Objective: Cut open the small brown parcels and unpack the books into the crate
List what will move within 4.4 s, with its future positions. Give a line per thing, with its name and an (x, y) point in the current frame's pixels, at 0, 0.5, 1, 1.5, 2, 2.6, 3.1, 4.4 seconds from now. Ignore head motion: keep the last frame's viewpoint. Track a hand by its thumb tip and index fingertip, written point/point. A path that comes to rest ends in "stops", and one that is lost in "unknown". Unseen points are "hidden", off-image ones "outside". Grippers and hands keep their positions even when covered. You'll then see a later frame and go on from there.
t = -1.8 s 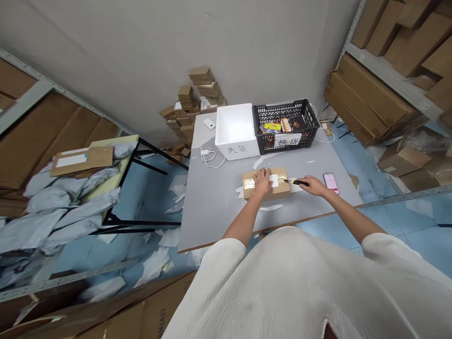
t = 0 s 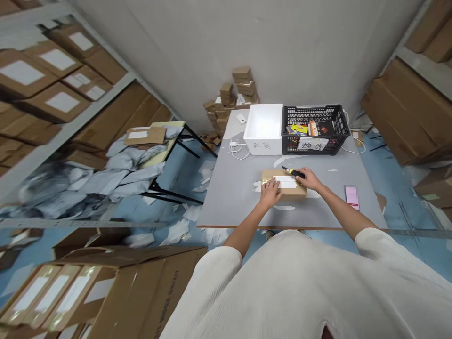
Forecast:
small brown cardboard box: (284, 184) (285, 184) (285, 185) (284, 185) (274, 185) stops
black and yellow utility knife: (295, 172) (296, 172) (297, 184) (306, 177) (301, 186) (306, 183) (308, 190) (307, 189)
left hand: (281, 192)/(280, 182) (279, 193)/(280, 189) (281, 185)/(283, 176) (297, 195)/(293, 176) (283, 197)/(289, 184) (283, 199)/(288, 185) (283, 199)/(288, 186) (284, 182)/(285, 172)
right hand: (297, 177)/(294, 171) (298, 177)/(298, 174) (298, 188)/(299, 186) (305, 180)/(306, 180) (299, 183)/(300, 186) (308, 185)/(306, 184) (307, 192)/(313, 196) (309, 193)/(305, 188)

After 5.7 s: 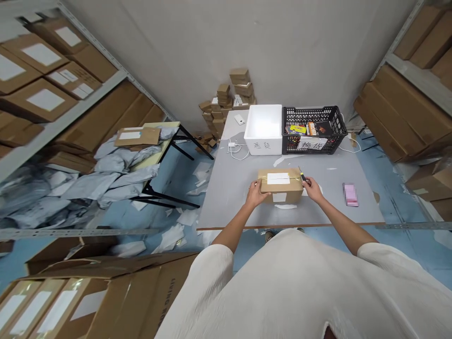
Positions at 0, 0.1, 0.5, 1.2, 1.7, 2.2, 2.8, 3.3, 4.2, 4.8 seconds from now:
small brown cardboard box: (280, 186) (283, 188) (287, 187) (287, 179) (289, 183) (289, 187) (290, 180) (294, 178) stops
black and yellow utility knife: (304, 177) (307, 176) (315, 183) (312, 187) (314, 192) (317, 179) (316, 169) (290, 172) (285, 171) (295, 172)
left hand: (270, 193)/(261, 179) (272, 191)/(264, 179) (274, 182)/(264, 173) (273, 191)/(270, 182) (278, 199)/(269, 187) (270, 186)/(265, 182) (274, 191)/(276, 182) (281, 188)/(280, 178) stops
right hand: (302, 181)/(303, 179) (306, 179)/(307, 177) (312, 180)/(313, 181) (308, 184)/(312, 186) (311, 189)/(314, 189) (314, 178)/(316, 179) (315, 171)/(315, 170) (293, 174)/(290, 173) (287, 174)/(286, 172) (299, 173)/(298, 174)

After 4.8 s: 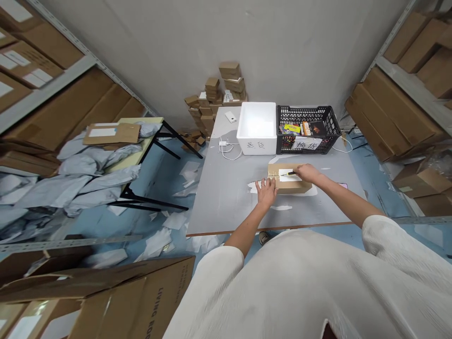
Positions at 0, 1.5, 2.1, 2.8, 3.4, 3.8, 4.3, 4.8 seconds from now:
black and yellow utility knife: (290, 172) (328, 170) (322, 177) (316, 176) (319, 180) (324, 178) (318, 179) (326, 172)
left hand: (276, 188)/(276, 177) (275, 186)/(275, 178) (299, 187)/(299, 177) (297, 188)/(299, 177) (297, 188)/(299, 176) (299, 178)/(299, 168) (294, 174)/(297, 163) (296, 174)/(296, 164)
right hand: (294, 174)/(294, 175) (333, 171)/(330, 171) (326, 178)/(324, 179) (319, 177)/(320, 182) (319, 180)/(322, 185) (325, 178)/(324, 181) (321, 182)/(317, 178) (326, 176)/(325, 171)

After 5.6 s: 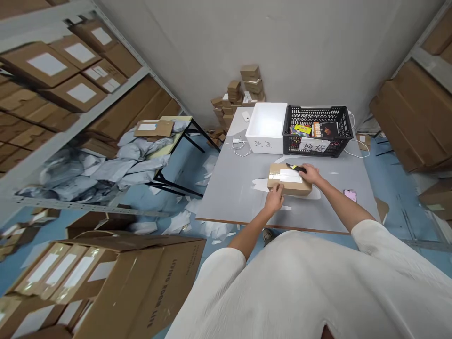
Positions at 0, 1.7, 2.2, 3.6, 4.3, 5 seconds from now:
small brown cardboard box: (290, 180) (277, 182) (274, 184) stops
black and yellow utility knife: (297, 168) (301, 182) (309, 186) (313, 201) (307, 190) (308, 187)
left hand: (282, 195)/(284, 184) (280, 194)/(289, 180) (287, 198)/(292, 185) (288, 200)/(290, 185) (287, 183)/(291, 173) (288, 182)/(291, 173)
right hand: (299, 171)/(298, 168) (300, 182)/(301, 184) (308, 187)/(310, 189) (305, 198)/(310, 200) (309, 193)/(306, 187) (312, 191)/(311, 184)

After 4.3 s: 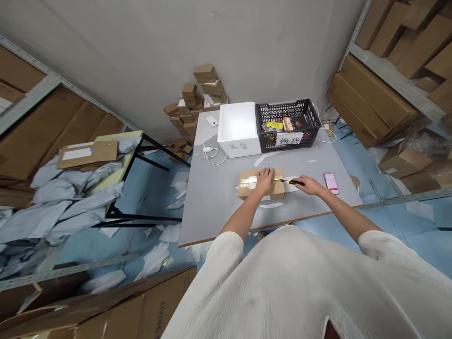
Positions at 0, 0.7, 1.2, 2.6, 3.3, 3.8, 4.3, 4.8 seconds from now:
black and yellow utility knife: (295, 182) (295, 179) (299, 177) (303, 184) stops
left hand: (273, 180)/(275, 169) (274, 179)/(274, 170) (267, 184)/(268, 176) (256, 194)/(255, 186) (251, 194)/(238, 180) (252, 197)/(246, 184) (250, 204)/(251, 197) (252, 208)/(255, 187)
right hand: (296, 184)/(291, 180) (298, 182)/(295, 176) (300, 184)/(300, 179) (290, 182)/(289, 177) (282, 180)/(284, 168) (275, 170)/(275, 167) (272, 175)/(274, 167) (269, 179)/(274, 169)

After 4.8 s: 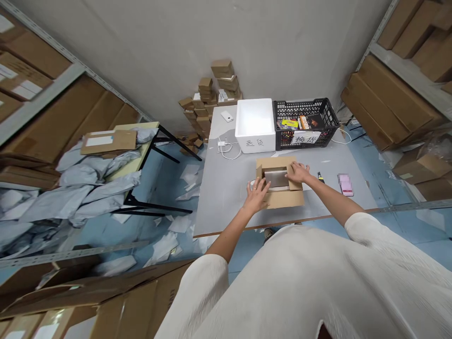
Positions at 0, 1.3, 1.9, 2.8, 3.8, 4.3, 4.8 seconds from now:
white wrapped book: (277, 179) (277, 179) (273, 181) (307, 151) (316, 180) stops
left hand: (267, 204)/(271, 183) (267, 198)/(264, 172) (268, 200)/(264, 171) (262, 199)/(262, 178) (259, 199)/(258, 182) (274, 198)/(269, 190) (274, 190)/(274, 188)
right hand: (284, 176)/(288, 166) (307, 172)/(305, 167) (286, 177)/(284, 175) (317, 149)/(320, 149) (322, 180)/(323, 180) (305, 175)/(301, 174) (296, 192)/(291, 186)

